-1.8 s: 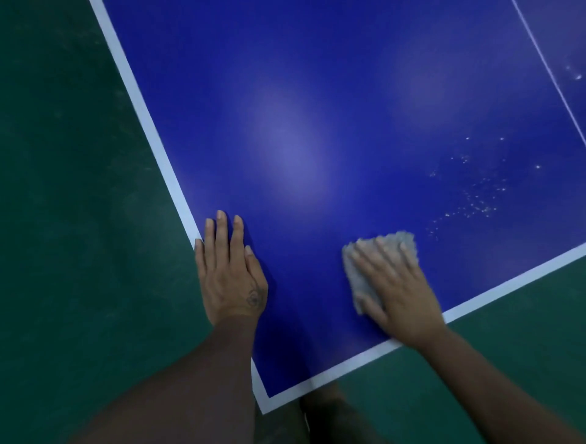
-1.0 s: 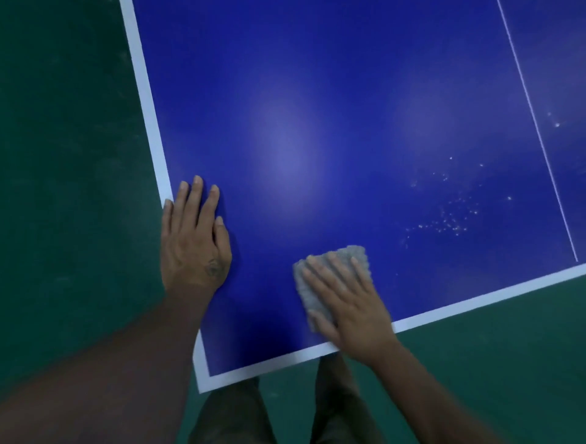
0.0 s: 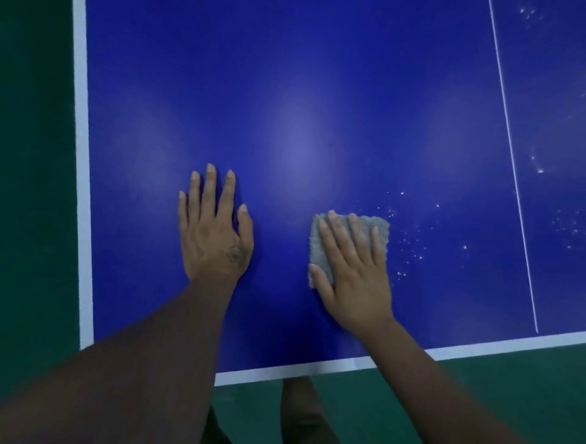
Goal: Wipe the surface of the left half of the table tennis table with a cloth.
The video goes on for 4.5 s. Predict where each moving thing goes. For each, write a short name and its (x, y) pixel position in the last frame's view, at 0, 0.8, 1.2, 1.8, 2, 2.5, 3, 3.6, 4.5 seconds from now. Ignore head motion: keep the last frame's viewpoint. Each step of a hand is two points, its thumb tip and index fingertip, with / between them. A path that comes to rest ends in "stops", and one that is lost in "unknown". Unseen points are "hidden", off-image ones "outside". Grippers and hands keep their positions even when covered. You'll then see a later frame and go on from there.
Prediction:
light blue-gray cloth: (348, 251) (358, 206) (393, 146) (423, 155) (478, 239) (440, 198) (464, 318) (358, 280) (464, 222)
left hand: (239, 204)/(223, 171) (231, 203)/(219, 172) (230, 204)/(218, 173) (233, 206)/(220, 173) (232, 206)/(219, 174) (233, 208)/(218, 175) (234, 207)/(220, 175) (235, 210)/(226, 181) (299, 243)/(285, 205)
right hand: (317, 261)/(329, 221) (328, 207)/(353, 173) (363, 145)/(393, 117) (395, 146)/(429, 125) (459, 221)/(499, 212) (419, 177)/(458, 173) (441, 298)/(484, 292) (322, 274)/(356, 246) (434, 207)/(472, 191)

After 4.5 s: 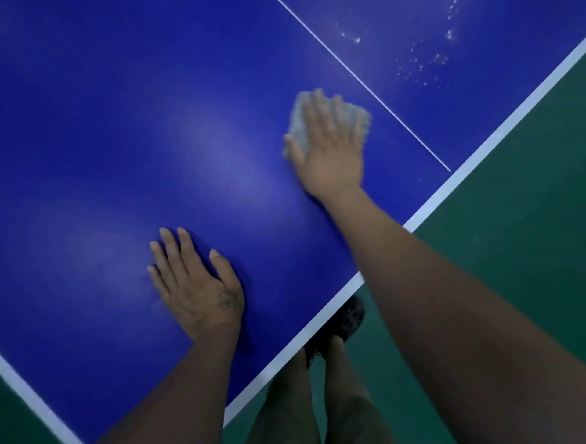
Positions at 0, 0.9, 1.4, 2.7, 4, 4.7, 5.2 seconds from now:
light blue-gray cloth: (326, 130) (416, 179) (432, 98) (412, 127) outside outside (475, 66)
left hand: (207, 254)/(171, 234) (214, 248)/(192, 231) (336, 145)/(304, 121) (327, 151)/(304, 124) (360, 119)/(329, 114) stops
right hand: (292, 138)/(313, 100) (385, 178)/(414, 146) (403, 103)/(421, 67) (391, 157)/(384, 116) (351, 20)/outside (369, 16)/outside (460, 100)/(442, 63)

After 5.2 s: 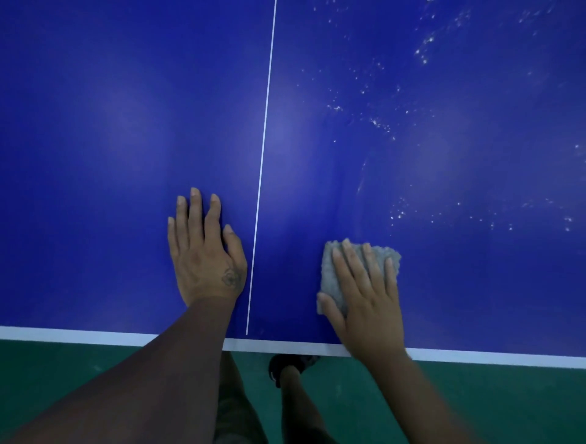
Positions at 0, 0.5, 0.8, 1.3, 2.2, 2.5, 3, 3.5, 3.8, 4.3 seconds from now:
light blue-gray cloth: (359, 279) (365, 183) (340, 249) (301, 157) (298, 215) (387, 197) (340, 243) (434, 185) (373, 260) (397, 217)
left hand: (219, 225)/(204, 195) (217, 225)/(202, 196) (218, 225)/(201, 195) (217, 223)/(202, 194) (219, 223)/(205, 197) (232, 241)/(212, 222) (272, 264)/(241, 247) (278, 258)/(240, 248) stops
right hand: (325, 291)/(342, 250) (335, 188)/(362, 152) (307, 261)/(325, 220) (269, 173)/(281, 131) (273, 240)/(268, 195) (364, 222)/(358, 180) (320, 270)/(312, 227) (405, 196)/(420, 156) (354, 289)/(343, 246) (372, 243)/(368, 201)

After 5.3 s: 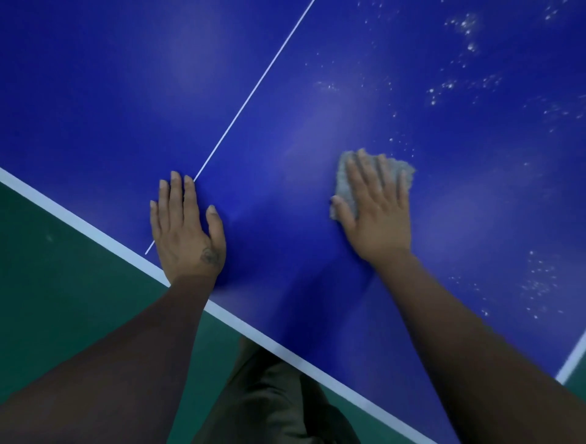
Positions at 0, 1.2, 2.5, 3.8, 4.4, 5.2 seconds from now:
light blue-gray cloth: (372, 189) (379, 255) (410, 310) (470, 317) (475, 338) (560, 255)
left hand: (203, 206)/(177, 178) (257, 250)/(233, 225) (258, 252)/(234, 224) (386, 342)/(365, 320) (392, 344)/(367, 320) (392, 341)/(371, 321)
right hand: (340, 197)/(357, 159) (346, 264)/(359, 228) (381, 322)/(389, 284) (449, 342)/(444, 303) (445, 354)/(453, 315) (540, 268)/(537, 229)

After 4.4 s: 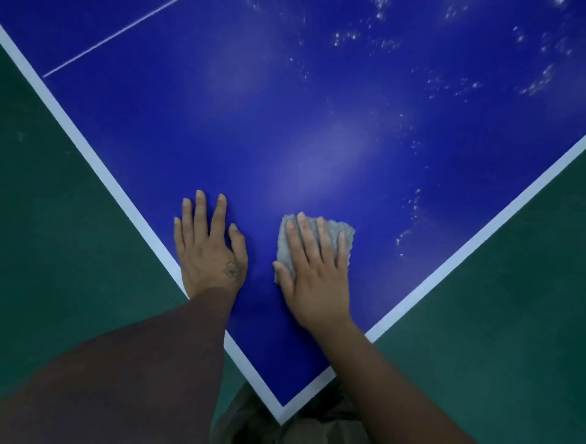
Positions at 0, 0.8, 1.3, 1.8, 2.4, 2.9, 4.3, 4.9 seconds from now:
light blue-gray cloth: (313, 252) (413, 198) (343, 168) (405, 206) (396, 229) (348, 202) (402, 98) (316, 66)
left hand: (228, 224)/(214, 195) (230, 222)/(215, 193) (270, 240)/(236, 231) (264, 239)/(231, 232) (265, 236)/(233, 229) (263, 236)/(230, 229) (277, 137)/(241, 131) (271, 144)/(243, 135)
right hand: (281, 260)/(299, 222) (392, 205)/(400, 172) (328, 190)/(313, 158) (397, 231)/(374, 202) (387, 245)/(366, 219) (331, 218)/(317, 186) (391, 110)/(376, 86) (303, 80)/(288, 53)

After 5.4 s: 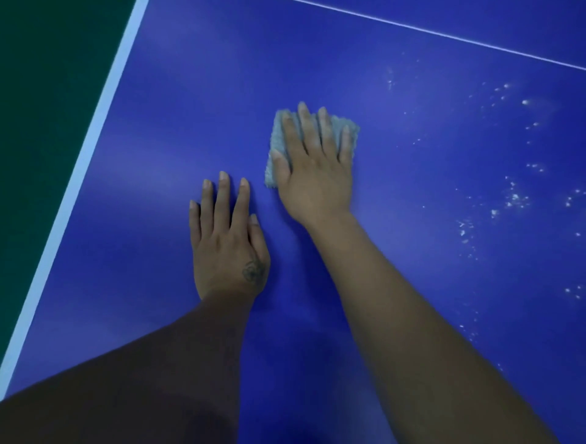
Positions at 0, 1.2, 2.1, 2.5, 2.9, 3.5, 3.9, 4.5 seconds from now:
light blue-gray cloth: (311, 152) (457, 138) (495, 84) (373, 90) (511, 104) (522, 131) (391, 173) (413, 182)
left hand: (247, 215)/(235, 179) (247, 218)/(235, 180) (247, 220)/(234, 183) (248, 219)/(236, 181) (247, 216)/(233, 182) (250, 219)/(237, 184) (270, 265)/(241, 230) (281, 313)/(252, 276)
right hand: (280, 150)/(294, 111) (432, 133)/(454, 105) (467, 75)/(493, 48) (344, 92)/(354, 56) (484, 92)/(511, 68) (494, 125)/(514, 97) (357, 175)/(371, 135) (383, 181)/(400, 141)

